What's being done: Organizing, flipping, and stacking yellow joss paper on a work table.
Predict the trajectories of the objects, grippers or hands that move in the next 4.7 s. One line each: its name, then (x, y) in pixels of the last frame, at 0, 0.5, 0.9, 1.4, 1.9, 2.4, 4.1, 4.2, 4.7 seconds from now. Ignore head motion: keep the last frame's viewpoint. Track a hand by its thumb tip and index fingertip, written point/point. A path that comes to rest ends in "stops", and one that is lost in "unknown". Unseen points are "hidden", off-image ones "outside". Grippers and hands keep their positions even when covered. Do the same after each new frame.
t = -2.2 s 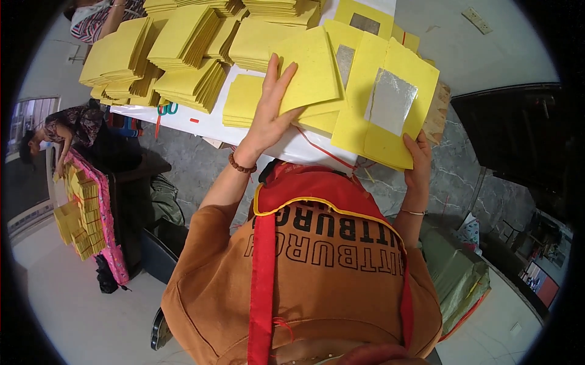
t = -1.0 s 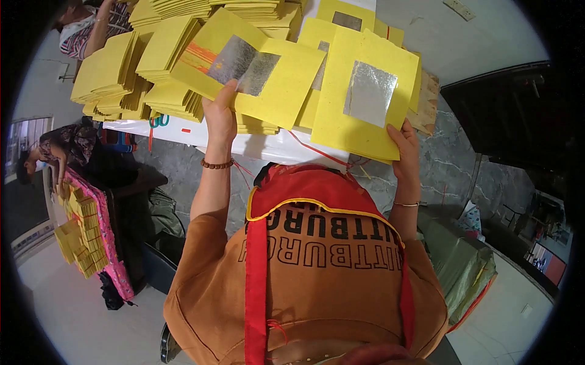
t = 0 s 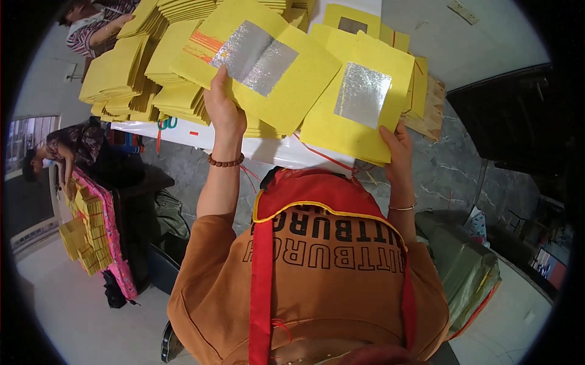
yellow joss paper with silver foil and orange print: (255, 60) (288, 76) (288, 77) (285, 78) (286, 61) (357, 79) (360, 90) stops
yellow joss paper sheets with silver foil: (362, 95) (368, 97) (372, 96) (370, 95) (363, 95) (370, 154) (375, 151) (375, 150) (372, 141)
left hand: (223, 70)/(225, 57) (249, 87)/(238, 70) (245, 108)/(224, 73) (230, 104)/(234, 90) (255, 66)/(261, 53) (369, 130)/(386, 120) (353, 135)/(370, 118) (355, 137)/(371, 120) (356, 139)/(367, 116)

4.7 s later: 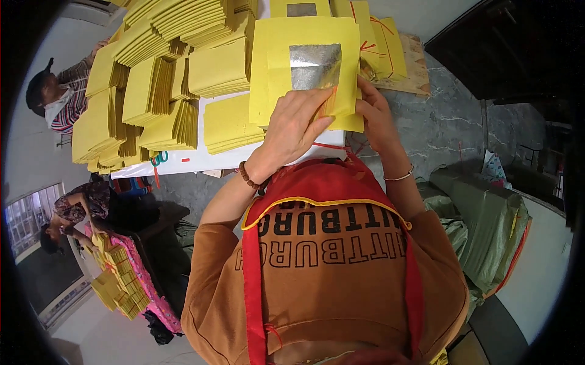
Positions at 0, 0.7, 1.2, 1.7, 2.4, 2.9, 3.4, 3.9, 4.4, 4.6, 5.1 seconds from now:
yellow joss paper with silver foil and orange print: (314, 68) (300, 58) (249, 42) (287, 37) (314, 63) (314, 60) (301, 54) (213, 57) (201, 63) (205, 62) (212, 58)
yellow joss paper sheets with silver foil: (348, 114) (327, 93) (311, 69) (317, 64) (356, 94) (343, 104) (321, 86) (300, 55) (295, 42) stops
left hand: (327, 118)/(330, 90) (274, 77)/(272, 74) (219, 53)/(219, 41) (252, 61)/(255, 31) (343, 116)/(349, 90) (338, 114)/(336, 79) (288, 69)/(289, 47) (179, 50)/(171, 28) (167, 60)/(155, 34) (171, 47)/(148, 22) (181, 29)/(132, 8)
right hand: (351, 100)/(346, 76) (348, 105)/(351, 70) (347, 100)/(357, 70) (353, 85)/(358, 67) (361, 106)/(364, 78) (354, 99)/(357, 76) (356, 106)/(356, 84) (356, 96)/(352, 81) (359, 67)/(355, 55) (360, 77)/(355, 65) (347, 72)/(344, 62)

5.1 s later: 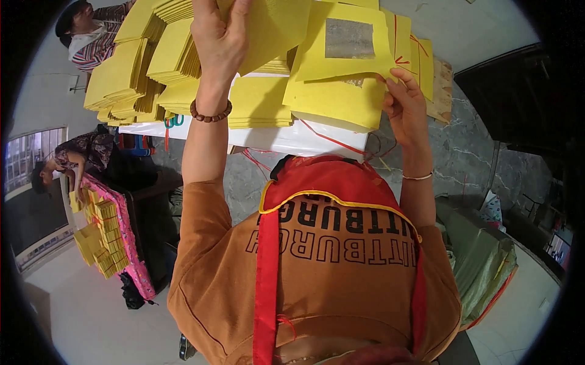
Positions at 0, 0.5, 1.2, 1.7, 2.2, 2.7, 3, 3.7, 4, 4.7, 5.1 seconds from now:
yellow joss paper with silver foil and orange print: (272, 29) (282, 32) (273, 35) (264, 38) (272, 27) (357, 55) (363, 68) (352, 64) (354, 64) (356, 30) (350, 29)
yellow joss paper sheets with silver foil: (349, 40) (340, 48) (340, 46) (343, 45) (340, 45) hidden hidden hidden hidden hidden hidden
left hand: outside (254, 5)/outside (251, 9)/outside (239, 5)/outside outside (353, 96)/(373, 73) (366, 138)/(379, 111) (318, 31)/(298, 0) (322, 30)/outside (320, 26)/outside (324, 28)/outside
right hand: (390, 82)/(389, 72) (360, 119)/(357, 106) (365, 118)/(366, 108) (381, 97)/(379, 96) (373, 105)/(375, 100) (424, 60)/(378, 52) (400, 64)/(385, 53) (384, 58)/(377, 43) (388, 58)/(378, 41) (386, 46)/(382, 26) (379, 46)/(374, 34)

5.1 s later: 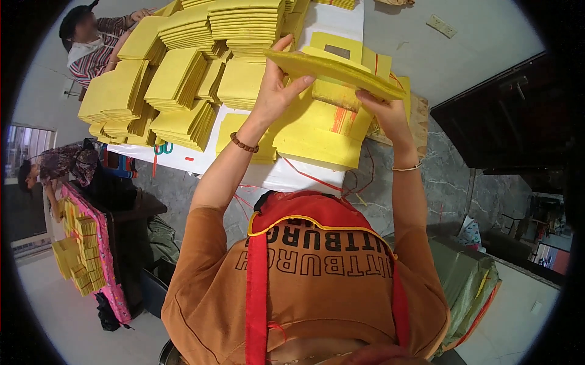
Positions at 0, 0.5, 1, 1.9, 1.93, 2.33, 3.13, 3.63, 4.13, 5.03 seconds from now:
yellow joss paper with silver foil and orange print: (335, 78) (357, 87) (337, 126) (340, 103) (340, 103) (337, 102) (335, 106) (220, 92) (242, 133) (232, 123)
left hand: (313, 76)/(293, 40) (300, 63)/(284, 29) (305, 137)/(314, 127) (304, 106)/(297, 84) (304, 106)/(297, 83) (305, 107)/(296, 77) (335, 138)/(346, 122) (208, 115)/(212, 96) (247, 154)/(255, 136) (245, 150)/(250, 132)
right hand: (359, 93)/(356, 82) (380, 82)/(375, 72) (380, 119)/(373, 107) (365, 134)/(376, 118) (364, 134)/(375, 118) (364, 132)/(372, 119) (379, 128)/(385, 121) (284, 178)/(276, 167) (282, 152)/(280, 155) (243, 156)/(269, 136)

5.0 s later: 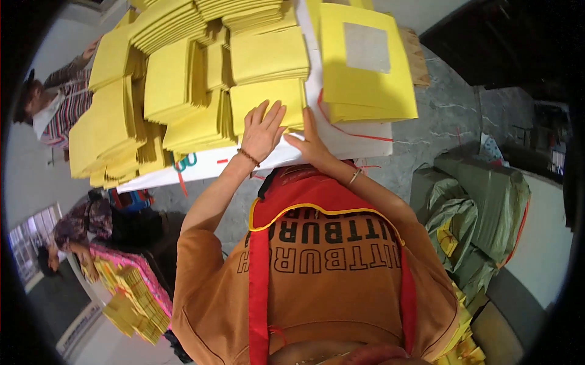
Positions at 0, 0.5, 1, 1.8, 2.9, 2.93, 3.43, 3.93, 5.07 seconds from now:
yellow joss paper with silver foil and orange print: (267, 104) (278, 105) (278, 105) (263, 102) (273, 106) (275, 108) (275, 129) (288, 130) (274, 102)
left hand: (283, 129)/(283, 108) (306, 93)/(307, 79) (329, 83)/(327, 71) (271, 113)/(257, 97) (281, 124)/(284, 105) (284, 127)/(287, 108) (259, 146)/(244, 127) (268, 146)/(255, 129) (250, 104)/(245, 84)
right hand: (286, 135)/(303, 106) (368, 153)/(357, 153) (412, 85)/(406, 73) (374, 125)/(368, 109) (315, 106)/(304, 106) (313, 108)/(301, 107) (316, 140)/(310, 127) (314, 141)/(311, 122) (294, 111)/(303, 94)

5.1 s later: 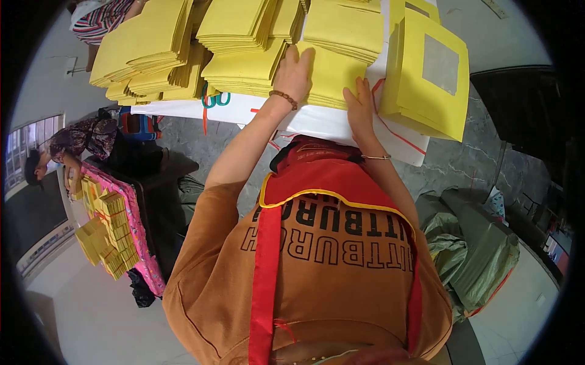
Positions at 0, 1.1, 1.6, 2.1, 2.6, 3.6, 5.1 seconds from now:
left hand: (306, 66)/(309, 45) (325, 100)/(336, 71) (314, 87)/(332, 67) (316, 85)/(332, 64) (318, 100)/(336, 76) (330, 96)/(341, 79) (398, 61)/(380, 41)
right hand: (346, 89)/(358, 78) (386, 79)/(371, 66) (358, 97)/(355, 91) (345, 97)/(354, 87) (359, 97)/(354, 89) (355, 98)/(351, 89) (473, 109)/(464, 98)

